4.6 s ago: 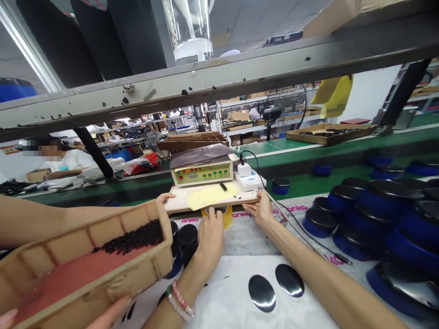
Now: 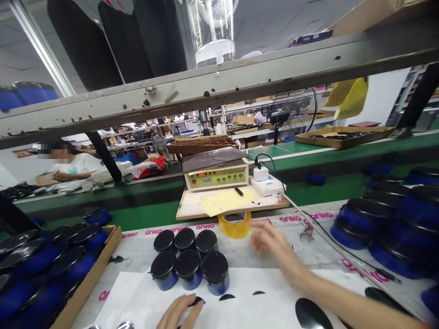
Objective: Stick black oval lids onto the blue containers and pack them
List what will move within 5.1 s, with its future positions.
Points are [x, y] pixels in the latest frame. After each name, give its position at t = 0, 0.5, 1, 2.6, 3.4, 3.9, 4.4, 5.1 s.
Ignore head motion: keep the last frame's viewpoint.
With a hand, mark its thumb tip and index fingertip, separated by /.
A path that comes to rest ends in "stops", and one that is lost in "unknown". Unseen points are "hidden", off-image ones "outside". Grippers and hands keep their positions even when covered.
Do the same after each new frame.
blue container with black top: [216, 272] [235, 257] [250, 214] [222, 266] [221, 266] [221, 266] [221, 266] [245, 218]
right hand: [256, 232]/[250, 224] [264, 200]/[258, 203] [264, 198]/[261, 204] unknown

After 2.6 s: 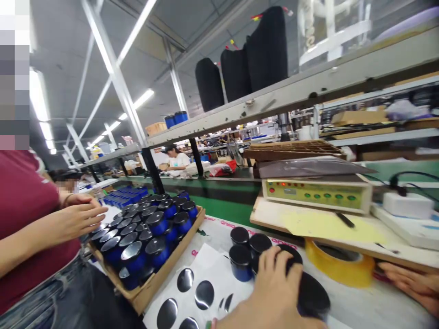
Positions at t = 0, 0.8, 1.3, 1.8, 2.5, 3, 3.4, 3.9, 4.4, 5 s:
blue container with black top: [310, 300] [308, 299] [308, 299] [308, 299] [361, 260] [364, 256] [359, 250] [341, 243] [336, 243] [340, 248]
wooden board carrying a control box: hidden [337, 226] [331, 226] [334, 227] [349, 226] [349, 220] [349, 216] [344, 216] [339, 217] [340, 219]

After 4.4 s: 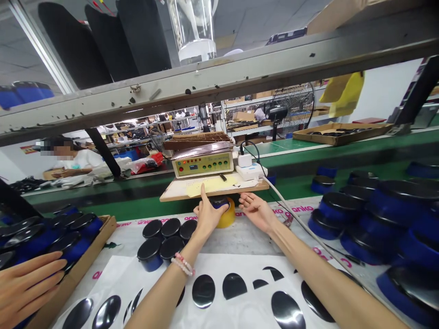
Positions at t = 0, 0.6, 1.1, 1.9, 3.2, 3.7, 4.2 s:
blue container with black top: [219, 204] [221, 207] [219, 207] [218, 204] [230, 201] stops
left hand: [226, 205]/[203, 185] [226, 208]/[207, 187] [221, 211]/[214, 203] [222, 204]/[212, 199] [236, 200]/[222, 185] [236, 203]/[221, 185] [202, 213]/[206, 212]
right hand: [247, 192]/[245, 195] [247, 191]/[244, 195] [248, 191]/[244, 194] [246, 194]/[245, 194] [242, 193]/[241, 196] [245, 184]/[249, 180] unknown

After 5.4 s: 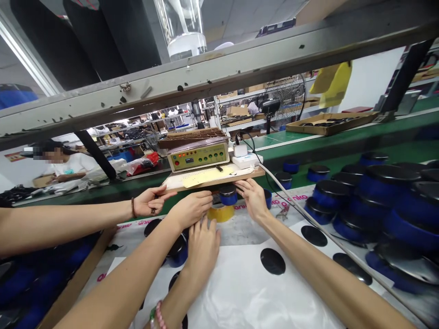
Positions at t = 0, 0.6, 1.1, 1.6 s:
blue container with black top: [267, 198] [267, 198] [260, 201] [261, 205]
left hand: [213, 208]/[215, 203] [204, 209]/[219, 210] [215, 232]/[223, 231] outside/[269, 284]
right hand: [244, 193]/[244, 184] [246, 197]/[248, 189] [249, 195]/[251, 196] [259, 213]/[257, 195]

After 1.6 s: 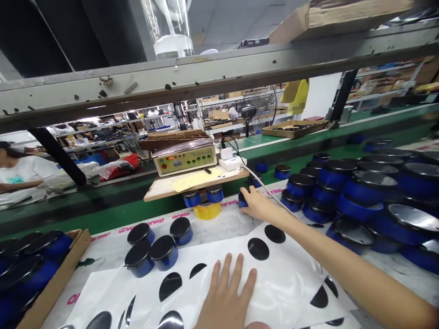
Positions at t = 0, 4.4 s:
blue container with black top: [245, 199] [368, 252]
right hand: [244, 207]/[242, 190] [387, 278]/[348, 232]

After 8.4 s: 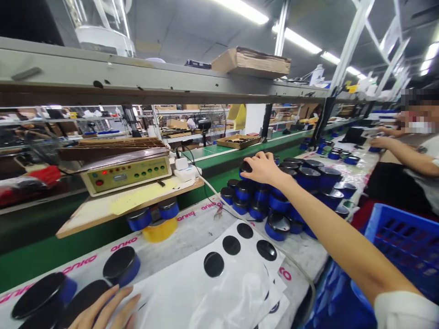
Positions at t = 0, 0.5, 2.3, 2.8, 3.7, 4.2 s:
blue container with black top: [122, 266] [122, 266] [158, 258] outside outside outside
right hand: [242, 174]/[246, 164] [235, 284]/[220, 262] unknown

